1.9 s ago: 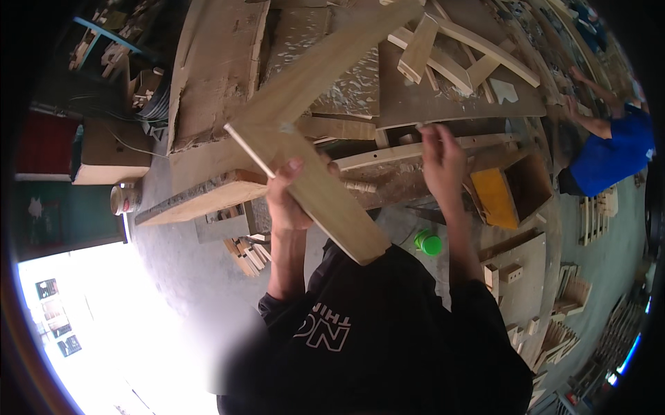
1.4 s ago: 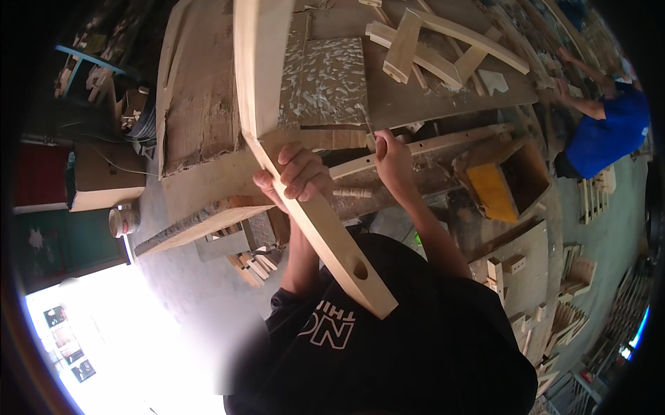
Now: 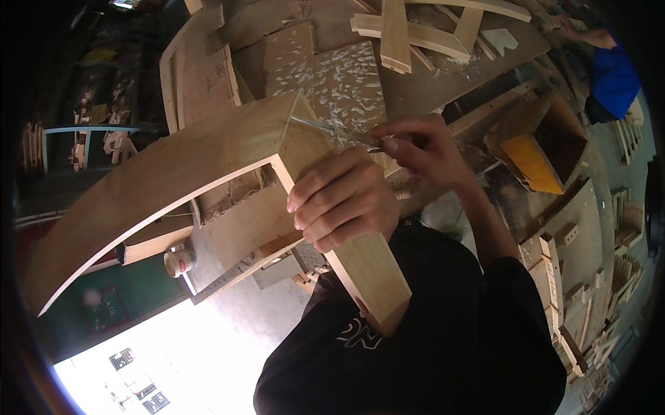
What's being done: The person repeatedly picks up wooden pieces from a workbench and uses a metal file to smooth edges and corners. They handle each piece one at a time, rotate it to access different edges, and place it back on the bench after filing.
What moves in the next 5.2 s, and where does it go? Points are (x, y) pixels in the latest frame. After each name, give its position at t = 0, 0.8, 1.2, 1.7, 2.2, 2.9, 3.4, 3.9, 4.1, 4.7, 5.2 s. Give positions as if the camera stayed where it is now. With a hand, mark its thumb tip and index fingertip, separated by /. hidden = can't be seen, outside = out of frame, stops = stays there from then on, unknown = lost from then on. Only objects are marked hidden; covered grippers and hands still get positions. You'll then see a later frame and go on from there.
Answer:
thin metal file: (343, 132) (327, 144) (333, 143) (335, 119) (339, 101) (384, 114) (388, 116) (399, 124) (402, 126) (403, 112) (550, 159)
L-shaped wooden piece: (272, 130) (270, 124) (270, 121) (271, 122) (263, 126) (253, 140) (252, 140) (243, 139) (241, 138) (225, 144) (215, 107)
left hand: (290, 191)/(288, 207) (295, 193)/(291, 204) (301, 195)/(295, 213) (298, 199)/(297, 212) (292, 199)/(289, 211) (270, 178)/(269, 200) (269, 180)/(269, 200) (263, 180)/(262, 199) (264, 177)/(259, 195) (250, 184)/(252, 200) (283, 171)/(311, 133)
right hand: (383, 148)/(369, 136) (372, 139)/(356, 134) (381, 144)/(363, 135) (378, 123)/(366, 123) (374, 103)/(364, 112) (396, 117)/(398, 114) (404, 128)/(401, 120) (417, 137)/(414, 130) (424, 146)/(421, 138) (407, 126)/(407, 128) (534, 185)/(522, 180)

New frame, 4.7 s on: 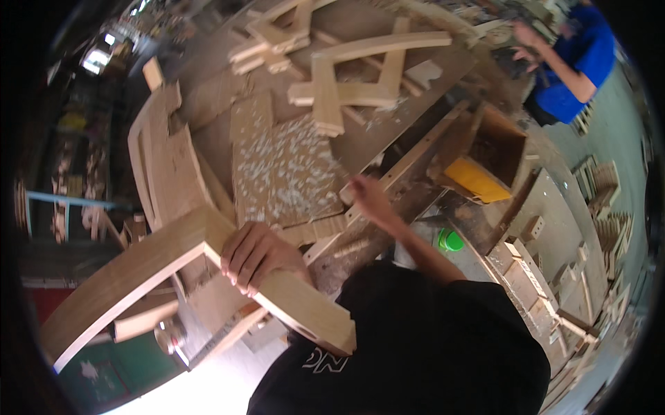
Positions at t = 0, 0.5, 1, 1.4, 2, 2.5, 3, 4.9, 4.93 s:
thin metal file: (343, 172) (483, 171) (619, 301) (620, 305) (621, 311) (594, 329) (596, 349) (549, 370) (544, 373)
L-shaped wooden piece: (197, 230) (219, 256) (526, 206) (579, 301) (554, 317) (551, 317) (551, 312) (546, 314) (545, 314)
left hand: (222, 260)/(226, 272) (241, 249)/(255, 218) (556, 281)/(585, 243) (585, 293)/(593, 288) (565, 311)/(570, 324) (528, 312)/(544, 298) (524, 293)/(542, 281) (510, 285)/(525, 276) (510, 286)/(525, 278)
right hand: (349, 184)/(350, 184) (473, 200)/(463, 200) (587, 310)/(594, 313) unknown

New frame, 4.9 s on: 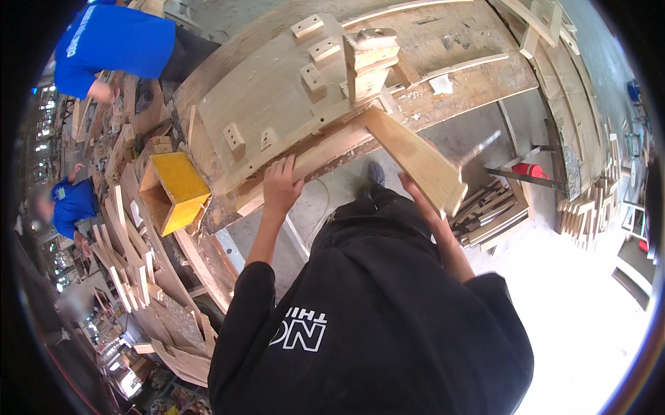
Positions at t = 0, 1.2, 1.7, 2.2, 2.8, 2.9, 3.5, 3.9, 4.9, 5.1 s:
thin metal file: (476, 150) (592, 236) (618, 142) (587, 142) (579, 137) (580, 140) (581, 139) (508, 111) (216, 213) (194, 209)
L-shaped wooden piece: (362, 124) (551, 104) (554, 45) (537, 3) (542, 3) (543, 3) (538, 2) (538, 2) hidden hidden
left hand: (299, 178)/(291, 157) (477, 129)/(481, 100) (529, 68)/(524, 49) (531, 29)/(524, 13) (537, 34)/(525, 17) (538, 33)/(526, 17) (549, 39)/(539, 22) (479, 113)/(473, 116) (150, 302)/(150, 297) (134, 308)/(135, 304)
right hand: (403, 172)/(420, 141) (594, 259)/(589, 229) (613, 148)/(608, 146) (581, 143)/(581, 148) (574, 143)/(575, 148) (574, 145)/(575, 150) (579, 146)/(575, 151) (517, 121)/(512, 127) (220, 215)/(228, 215) (198, 213)/(207, 213)

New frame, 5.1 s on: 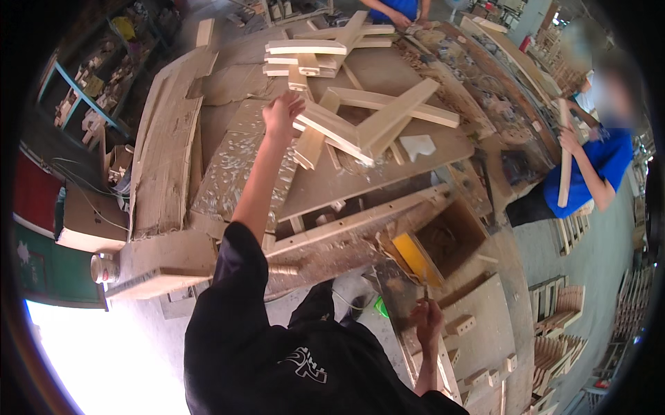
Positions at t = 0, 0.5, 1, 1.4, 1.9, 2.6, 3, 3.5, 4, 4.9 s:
thin metal file: (426, 290) (395, 255) (403, 264) (431, 312) (370, 339) (290, 285) (227, 233) (254, 186) (294, 198) (252, 234)
L-shaped wooden piece: (338, 47) (333, 42) (323, 52) (311, 4) (347, 366) (374, 367) (213, 223) (150, 178) (170, 217) (207, 232)
left hand: (290, 91)/(294, 92) (290, 38)/(289, 48) outside/(280, 4) unknown
right hand: (425, 302)/(417, 304) (395, 268)/(390, 273) (401, 274)/(395, 276) (428, 318)/(422, 318) (369, 370)/(360, 364) (299, 341)/(310, 308) (246, 283)/(245, 247) (258, 214)/(260, 211) (301, 205)/(305, 210) (275, 253)/(270, 256)

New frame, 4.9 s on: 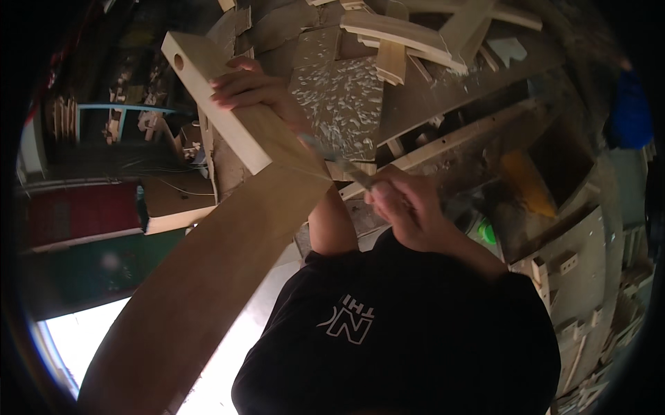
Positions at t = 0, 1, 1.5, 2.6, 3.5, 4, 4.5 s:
thin metal file: (348, 168) (379, 172) (325, 236) (384, 127) (502, 164) outside hidden
L-shaped wooden piece: (291, 178) (304, 235) (294, 217) (273, 196) (345, 170) (434, 257) hidden
left hand: (228, 93)/(232, 64) (184, 161)/(197, 133) (183, 157)/(203, 128) (183, 161)/(204, 127) (262, 121)/(305, 105) (328, 274)/(332, 181) outside
right hand: (380, 186)/(374, 189) (409, 187)/(400, 185) (392, 294)/(365, 236) (397, 130)/(398, 131) (499, 201)/(495, 213) (529, 413)/(535, 404) unknown

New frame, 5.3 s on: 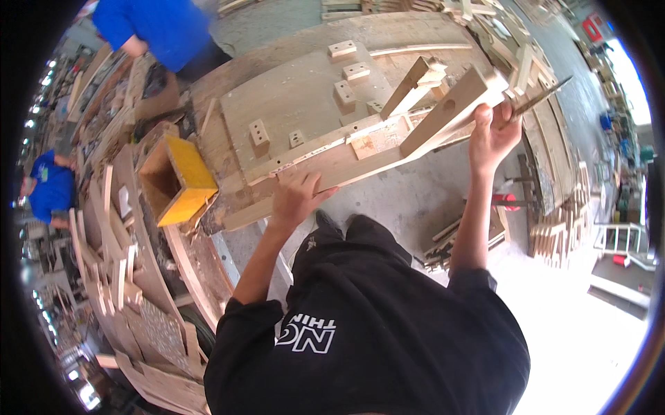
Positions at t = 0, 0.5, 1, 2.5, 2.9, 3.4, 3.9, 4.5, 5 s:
thin metal file: (535, 101) (484, 106) (473, 97) (607, 234) (587, 260) (576, 271) (578, 256) (525, 160) (311, 141)
L-shaped wooden piece: (400, 154) (383, 127) (387, 125) (543, 200) (578, 180) (572, 155) (570, 152) hidden hidden
left hand: (335, 192)/(318, 179) (337, 158)/(329, 140) (274, 185)/(239, 182) (478, 192)/(468, 180) (542, 174)/(532, 168) (544, 158)/(534, 147) (534, 149)/(538, 130) (431, 191)/(422, 194) (219, 249)/(216, 248)
right hand: (482, 102)/(495, 107) (423, 113)/(464, 110) (416, 95)/(451, 103) (594, 211)/(593, 217) (579, 243)/(576, 249) (570, 257)/(566, 262) (571, 244)/(567, 250) (514, 168)/(506, 169) (303, 159)/(314, 164)

